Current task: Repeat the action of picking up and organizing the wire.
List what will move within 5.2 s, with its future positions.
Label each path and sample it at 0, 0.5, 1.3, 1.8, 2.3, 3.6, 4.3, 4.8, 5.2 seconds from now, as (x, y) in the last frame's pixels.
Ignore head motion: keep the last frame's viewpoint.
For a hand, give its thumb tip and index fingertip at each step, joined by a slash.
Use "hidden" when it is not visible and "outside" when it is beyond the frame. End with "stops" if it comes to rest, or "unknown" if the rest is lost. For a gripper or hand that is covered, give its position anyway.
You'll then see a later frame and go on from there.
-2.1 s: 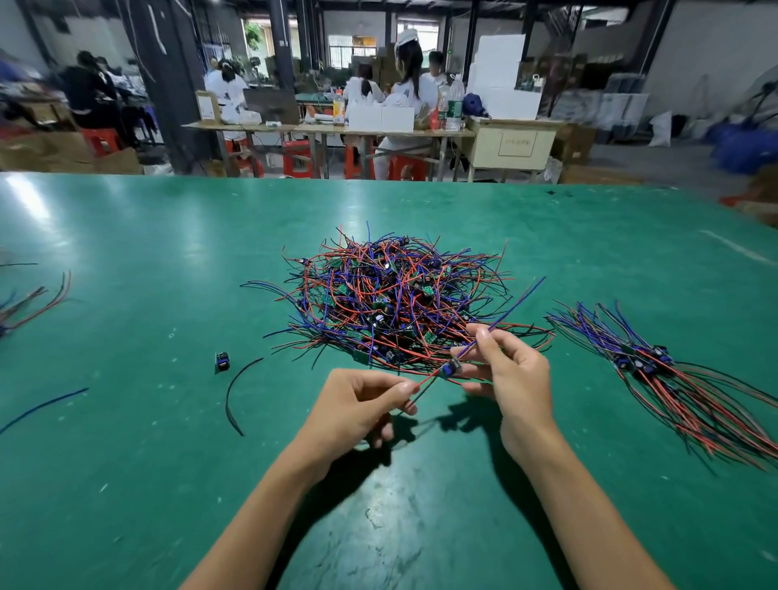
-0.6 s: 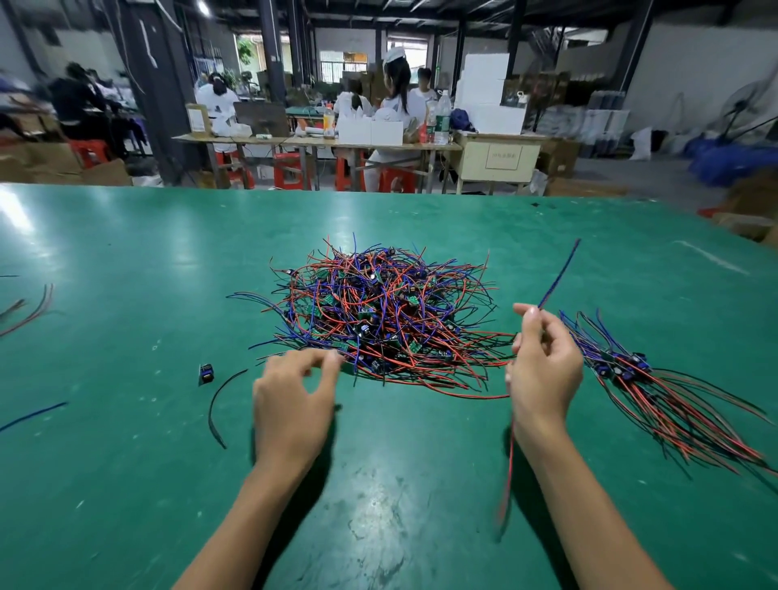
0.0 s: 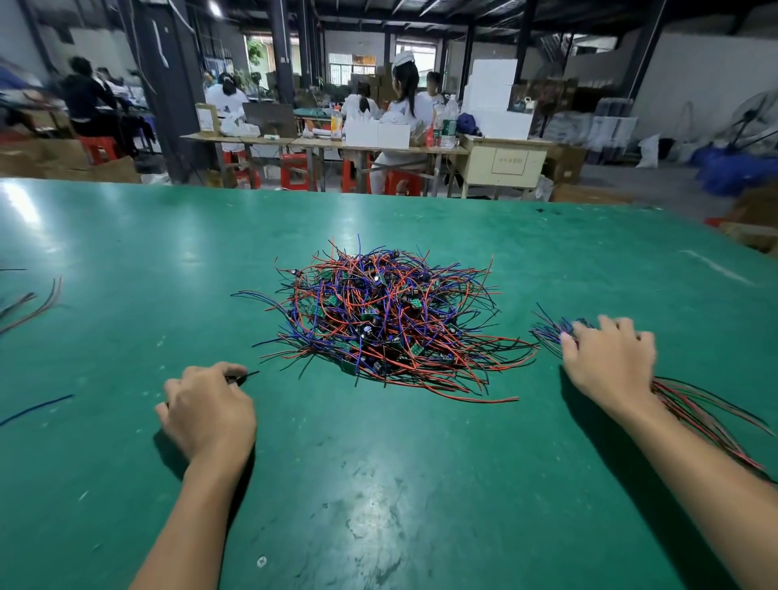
small circuit module with red, black and blue wires: hidden hidden (404, 379) (406, 382) (381, 393) (407, 364) (447, 364) (404, 415) (396, 410)
short curved black wire: (247, 375) (224, 386) (180, 408) stops
left hand: (225, 387)/(241, 375) (207, 386)/(219, 363) (403, 390)/(395, 371) (402, 392)/(407, 365) (395, 396)/(404, 352) (414, 380)/(422, 395) (409, 384)/(414, 373) (413, 399)/(414, 382) (405, 376)/(428, 402)
right hand: (570, 333)/(579, 335) (425, 371)/(429, 368) (488, 330)/(477, 340) (483, 328)/(474, 340) (519, 314)/(510, 324) (426, 345)/(405, 339) (458, 345)/(453, 343) (423, 358)/(410, 368) (424, 363)/(413, 362)

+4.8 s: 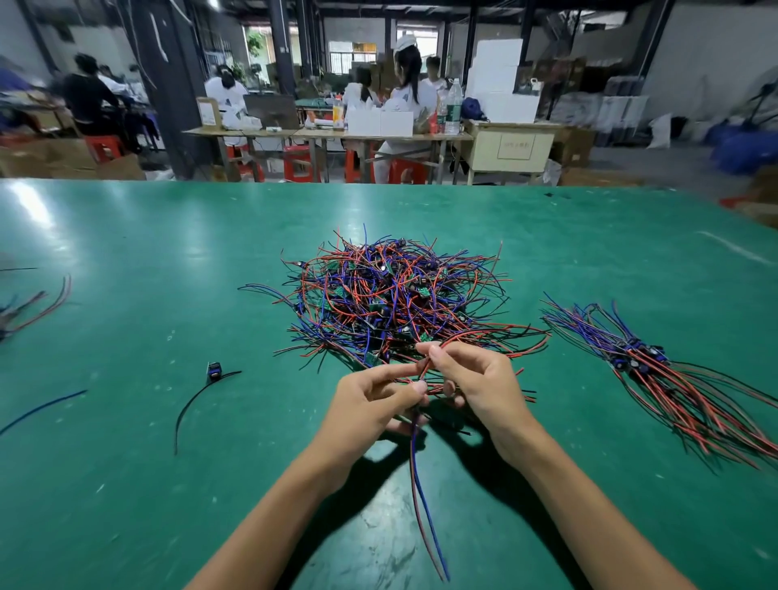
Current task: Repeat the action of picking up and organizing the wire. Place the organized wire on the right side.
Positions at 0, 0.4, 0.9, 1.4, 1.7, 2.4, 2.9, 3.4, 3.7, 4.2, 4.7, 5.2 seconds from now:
small circuit module with red, black and blue wires: (415, 404) (406, 399) (401, 404) (408, 407) (404, 415) (400, 406) (406, 402) (420, 419) (407, 375) (402, 355) (445, 349) (425, 401)
left hand: (423, 388)/(423, 371) (414, 365)/(439, 391) (415, 371)/(427, 386) (434, 395)/(425, 415) (425, 394)/(416, 408) (418, 388)/(418, 402) (419, 383)/(415, 404) (438, 389)/(450, 419) (404, 365)/(428, 359) (394, 357)/(386, 350) (398, 364)/(398, 355) (419, 392)/(429, 378)
right hand: (432, 346)/(419, 357) (433, 351)/(422, 350) (415, 355)/(392, 358) (467, 340)/(446, 342) (473, 344)/(453, 348) (457, 333)/(432, 337) (434, 355)/(409, 368) (491, 328)/(471, 334) (445, 338)/(425, 345) (411, 355)/(408, 361) (444, 340)/(443, 352) (418, 372)/(417, 378)

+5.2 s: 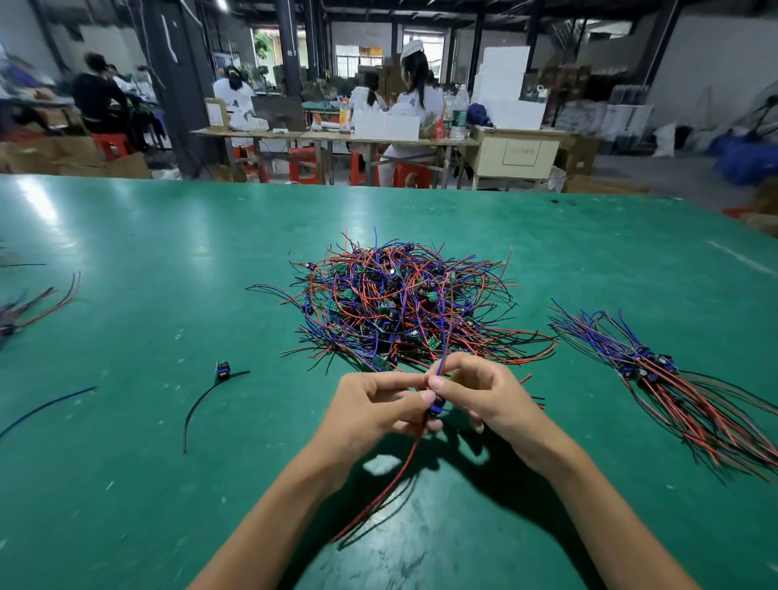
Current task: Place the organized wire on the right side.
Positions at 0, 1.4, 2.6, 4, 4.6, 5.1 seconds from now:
small circuit module with red, black and blue wires: (435, 405) (430, 448) (484, 348) hidden hidden hidden
small circuit module with red, black and blue wires: (424, 393) (424, 393) (424, 393) (424, 393) (443, 383) (476, 346)
left hand: (430, 396)/(439, 382) (448, 434)/(432, 447) (385, 359)/(386, 361) (389, 390)/(400, 367) (418, 409)/(425, 359) (410, 362)/(405, 333)
right hand: (429, 376)/(427, 382) (479, 358)/(477, 357) (519, 327)/(502, 323) (551, 313)/(547, 303) (441, 388)/(443, 376) (471, 351)/(476, 336)

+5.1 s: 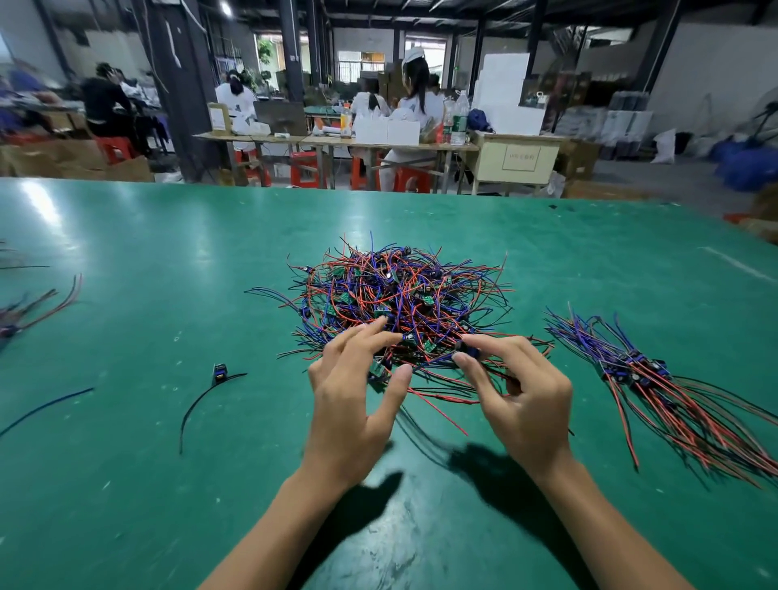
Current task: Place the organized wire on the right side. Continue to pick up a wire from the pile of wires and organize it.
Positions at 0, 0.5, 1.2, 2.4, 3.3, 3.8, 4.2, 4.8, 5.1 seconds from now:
small circuit module with red, black and blue wires: (468, 350) (444, 360) (461, 355) (407, 373) (402, 435) (403, 433) (404, 451) (397, 439) (389, 377)
left hand: (403, 365)/(398, 337) (411, 368)/(418, 360) (426, 378)/(426, 393) (415, 390)/(432, 393) (432, 405)/(444, 424) (425, 404)/(435, 429) (433, 429)/(444, 451) (431, 412)/(443, 434) (394, 351)/(418, 348)
right hand: (463, 355)/(469, 340) (452, 364)/(447, 348) (474, 356)/(459, 344) (444, 362)/(425, 366) (435, 365)/(414, 365) (430, 375)/(409, 395) (464, 366)/(449, 375) (498, 340)/(463, 346) (405, 396)/(403, 367)

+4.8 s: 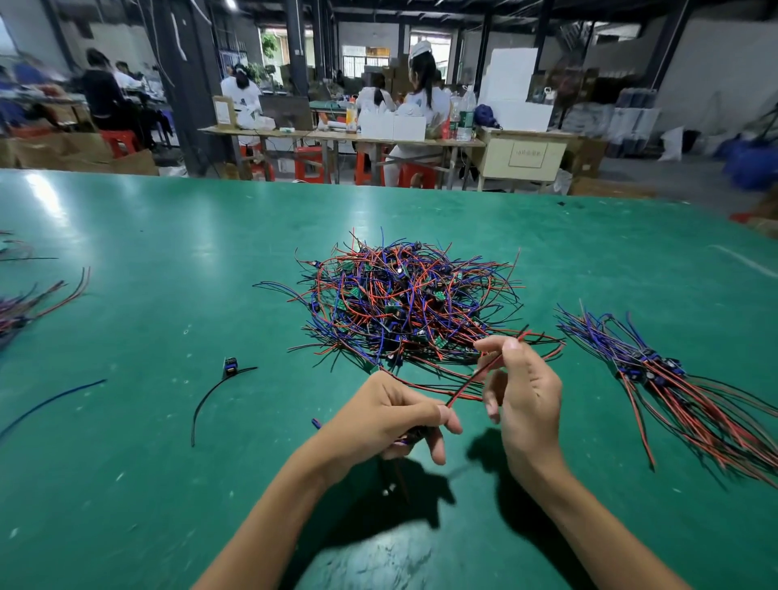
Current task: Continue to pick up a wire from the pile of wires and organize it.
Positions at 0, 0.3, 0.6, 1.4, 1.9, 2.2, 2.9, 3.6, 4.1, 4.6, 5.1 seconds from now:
small circuit module with red, black and blue wires: (413, 434) (406, 372) (393, 350) (467, 370) (448, 416) (442, 415) (456, 458) (448, 377) (443, 375) (448, 375) (445, 363)
left hand: (447, 408)/(460, 430) (410, 346)/(434, 343) (381, 333)/(393, 330) (438, 383)/(442, 355) (452, 396)/(464, 396) (443, 391)/(457, 409) (471, 434)/(483, 461) (423, 393)/(430, 381) (416, 377)/(429, 387) (426, 379)/(429, 389) (425, 373)/(425, 385)
right hand: (516, 336)/(480, 341) (420, 391)/(418, 362) (395, 405)/(416, 360) (474, 344)/(454, 330) (439, 362)/(424, 360) (439, 371)/(415, 374) (503, 359)/(485, 357) (479, 346)/(465, 337) (470, 349)/(457, 343) (478, 352)/(472, 342) (489, 344)/(478, 345)

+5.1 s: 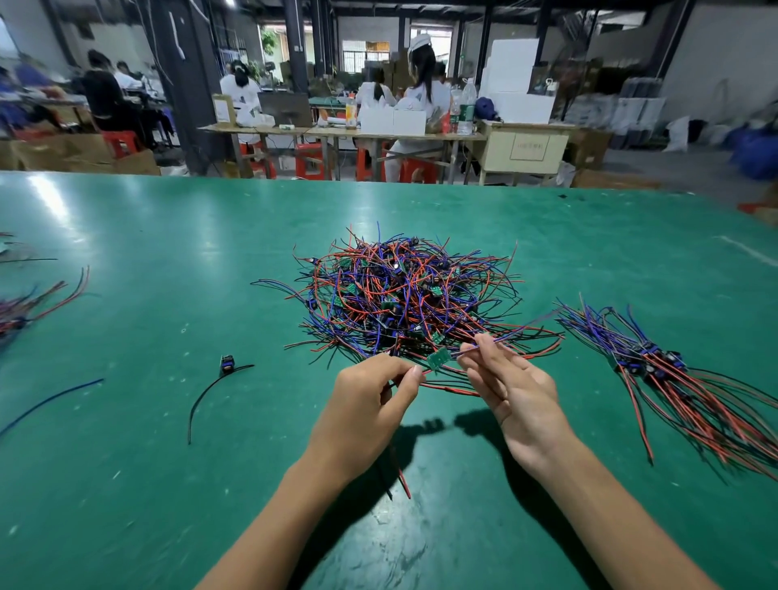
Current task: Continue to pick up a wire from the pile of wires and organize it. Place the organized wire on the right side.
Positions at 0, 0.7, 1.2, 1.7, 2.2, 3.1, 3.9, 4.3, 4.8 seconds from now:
small circuit module with red, black and blue wires: (438, 359) (441, 363) (526, 324) (646, 354) (629, 358) hidden hidden hidden hidden
small circuit module with red, black and blue wires: (373, 373) (373, 373) (373, 373) (373, 373) (373, 373) (374, 374) (415, 394) (437, 368) (454, 358)
small circuit board without wires: (227, 364) (227, 364) (227, 364) (247, 351) (265, 340) (256, 369) stops
left hand: (419, 368)/(420, 380) (420, 373)/(422, 373) (428, 371)/(430, 378) (283, 343)/(276, 334) (265, 356)/(267, 322) (368, 356)/(363, 359) (407, 386)/(417, 379) (397, 395)/(408, 388) (398, 400)/(410, 395)
right hand: (483, 339)/(473, 340) (469, 343)/(456, 330) (538, 296)/(520, 291) (609, 336)/(622, 335) (448, 347)/(445, 337) (399, 399)/(399, 399) (426, 353)/(412, 358) (457, 340)/(446, 338) (470, 332)/(465, 340)

